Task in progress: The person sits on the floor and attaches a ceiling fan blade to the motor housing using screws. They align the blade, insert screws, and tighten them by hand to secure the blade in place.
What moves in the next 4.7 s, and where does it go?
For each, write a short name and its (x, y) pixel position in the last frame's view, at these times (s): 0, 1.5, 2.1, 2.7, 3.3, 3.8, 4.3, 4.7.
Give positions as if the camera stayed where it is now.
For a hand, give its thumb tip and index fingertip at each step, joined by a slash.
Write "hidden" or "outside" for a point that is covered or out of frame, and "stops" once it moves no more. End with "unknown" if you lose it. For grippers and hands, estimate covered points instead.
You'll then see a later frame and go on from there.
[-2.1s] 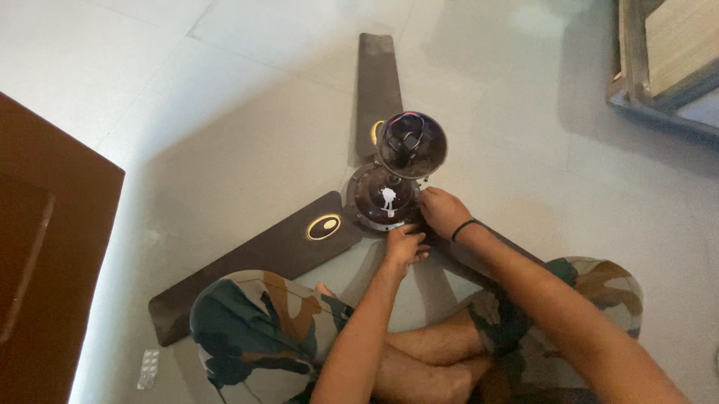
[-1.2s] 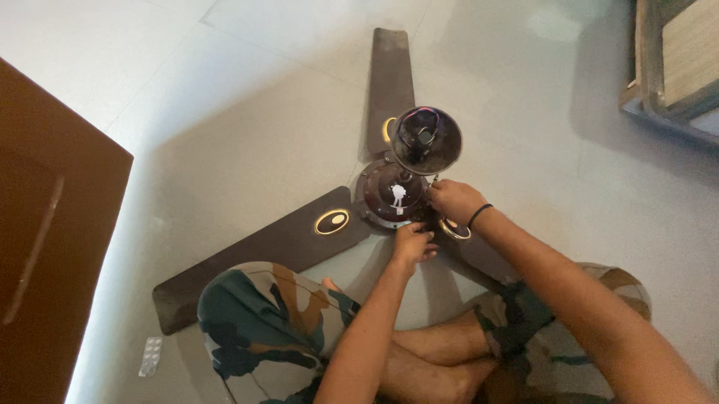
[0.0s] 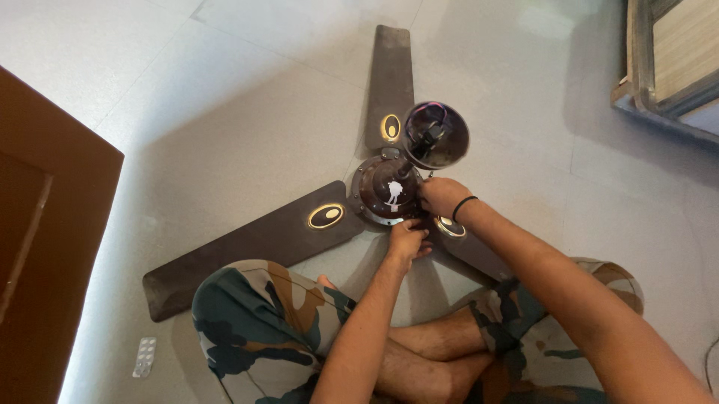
dark brown fan blade with gold emblem: (486, 251) (501, 250) (504, 249) (503, 250) (501, 249) (505, 250) (494, 249) (494, 249)
left hand: (427, 231)/(424, 221) (430, 228)/(426, 218) (408, 229)/(397, 226) (411, 228)/(399, 226) (412, 225)/(402, 221) (413, 228)/(405, 225) (412, 227)/(402, 225) (411, 226)/(399, 222)
right hand: (424, 201)/(427, 200) (452, 262)/(454, 198) (456, 261)/(455, 204) (455, 264)/(456, 206) (449, 264)/(454, 205) (446, 206)/(446, 198) (432, 204)/(430, 202) (430, 203)/(431, 199)

